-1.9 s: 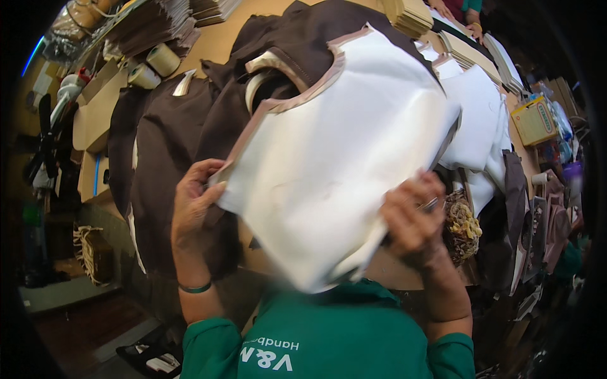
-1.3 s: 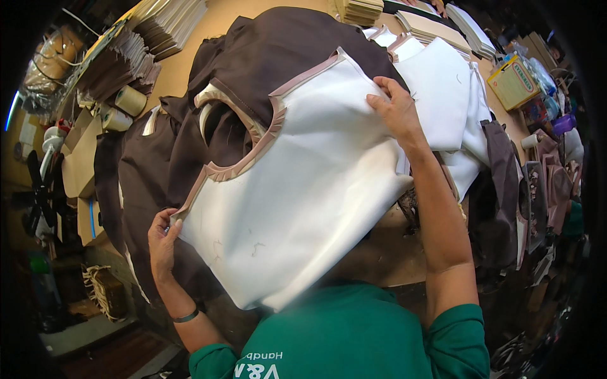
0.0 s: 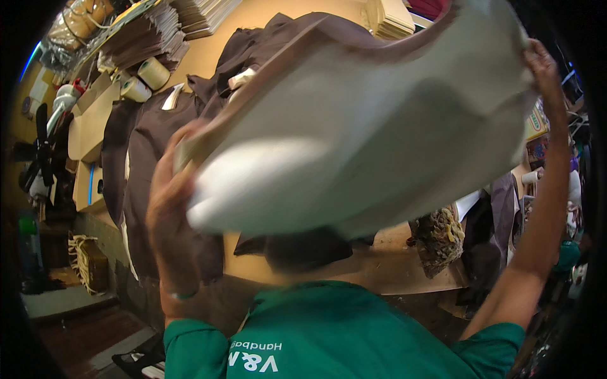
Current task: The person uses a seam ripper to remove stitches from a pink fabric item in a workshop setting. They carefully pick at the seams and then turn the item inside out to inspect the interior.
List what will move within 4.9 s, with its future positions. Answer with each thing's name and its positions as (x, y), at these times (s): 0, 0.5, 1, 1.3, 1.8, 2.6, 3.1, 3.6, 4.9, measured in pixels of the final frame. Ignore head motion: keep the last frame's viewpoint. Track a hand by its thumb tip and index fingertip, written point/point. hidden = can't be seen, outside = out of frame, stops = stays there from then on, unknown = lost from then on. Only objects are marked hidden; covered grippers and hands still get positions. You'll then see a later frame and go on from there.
white bag shell with pink trim: (365, 137) (448, 119) stops
brown-lined bag with pink trim: (303, 28) (324, 123) (335, 129) (329, 146) (321, 150) (324, 159) (333, 165) (288, 217) (291, 247)
left hand: (174, 183)/(194, 128) (279, 166)/(282, 155) (315, 188)/(325, 171) (300, 210)/(308, 195) (291, 217)/(291, 199) (291, 233)/(281, 219) (266, 173)/(253, 130) (121, 167)/(121, 145) (342, 226)/(338, 220)
right hand: (524, 51)/(520, 38) (394, 175)/(385, 158) (368, 198)/(364, 185) (350, 219)/(347, 201) (336, 223)/(326, 214) (350, 205)/(323, 215) (471, 231)/(442, 246) (463, 200)/(445, 209) (356, 205)/(350, 212)

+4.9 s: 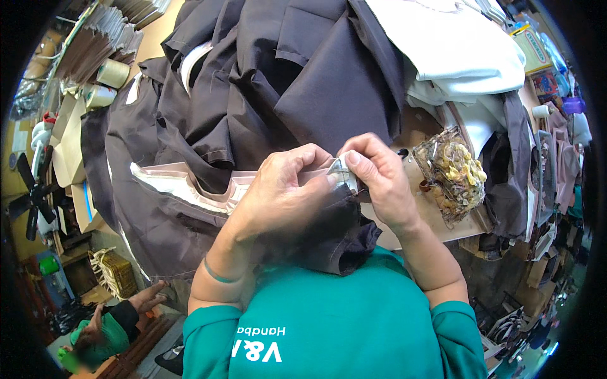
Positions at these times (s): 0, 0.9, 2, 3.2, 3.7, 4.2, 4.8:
brown-lined bag with pink trim: (275, 218) (249, 222) (270, 220) (254, 222) (253, 223) (258, 219) (260, 215)
left hand: (334, 181)/(329, 173) (330, 164)/(328, 153) (334, 168)/(332, 161) (312, 190)/(312, 184) (320, 193)/(319, 181) (330, 201)/(327, 198) (213, 184)/(204, 172)
right hand: (348, 152)/(342, 162) (347, 169)/(348, 158) (377, 148)/(372, 148) (320, 193)/(330, 179) (336, 184)/(335, 175) (350, 170)/(346, 171) (407, 169)/(397, 155)

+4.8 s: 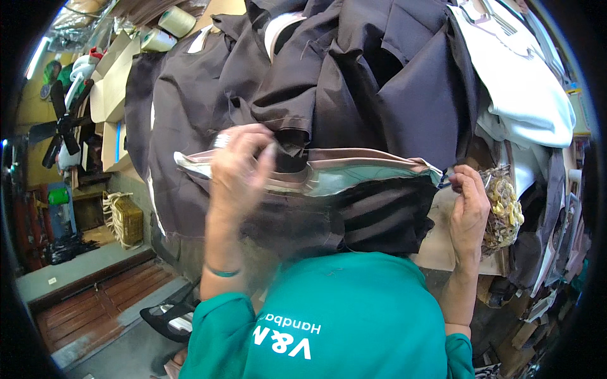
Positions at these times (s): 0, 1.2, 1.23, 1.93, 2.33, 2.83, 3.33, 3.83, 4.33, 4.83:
brown-lined bag with pink trim: (313, 199) (336, 116) (337, 116) (336, 114) (338, 116) stops
left hand: (272, 154)/(266, 139) (335, 142)/(308, 87) (337, 146)/(308, 87) (342, 188)/(343, 119) (343, 188)/(341, 120) (342, 179)/(343, 125) (345, 181)/(343, 122) (336, 208)/(335, 133) (337, 208)/(331, 127) (339, 211)/(332, 125)
right hand: (460, 192)/(455, 176) (358, 208)/(360, 196) (357, 209)/(360, 196) (349, 214)/(348, 200) (352, 216)/(347, 195) (359, 212)/(354, 191) (349, 202)/(350, 187) (343, 210)/(342, 192) (351, 204)/(347, 190) (352, 217)/(346, 192)

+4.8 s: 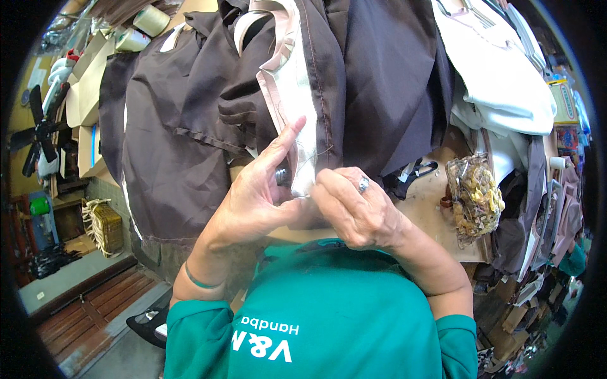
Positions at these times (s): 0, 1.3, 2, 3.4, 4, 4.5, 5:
brown-lined bag with pink trim: (311, 109) (334, 113) (368, 84) (358, 88) (341, 97) (320, 107) (285, 76)
left hand: (311, 203)/(302, 116) (302, 197)/(331, 145) (364, 153)/(368, 135) (366, 162)/(365, 148) (376, 154)/(372, 146) (348, 205)/(353, 167) (335, 101)/(337, 50)
right hand: (325, 210)/(317, 184) (384, 214)/(386, 203) (390, 167)/(371, 177) (396, 163)/(409, 152) (388, 157)/(392, 145) (427, 203)/(428, 202) (357, 200)/(351, 166)

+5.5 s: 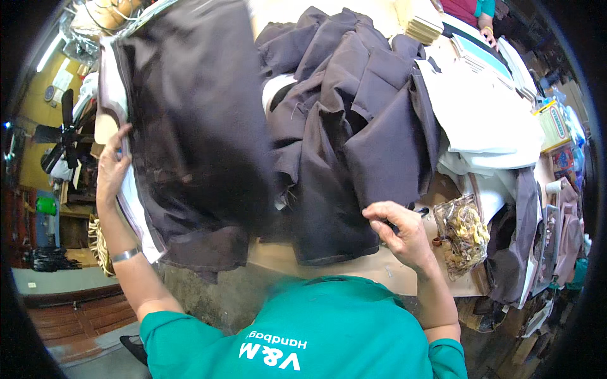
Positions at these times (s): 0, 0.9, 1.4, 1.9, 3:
brown-lined bag with pink trim: (194, 133) (188, 164) stops
brown-lined bag with pink trim: (356, 156) (359, 168) (311, 167) (303, 189) (373, 179)
left hand: (129, 159)/(129, 127) (310, 141)/(296, 114) (203, 118)/(214, 109) (210, 190)/(216, 165) (389, 246)/(413, 230)
right hand: (374, 225)/(371, 214) (381, 196)/(372, 192) (394, 175)/(399, 150) (337, 229)/(331, 206) (439, 152)/(409, 122)

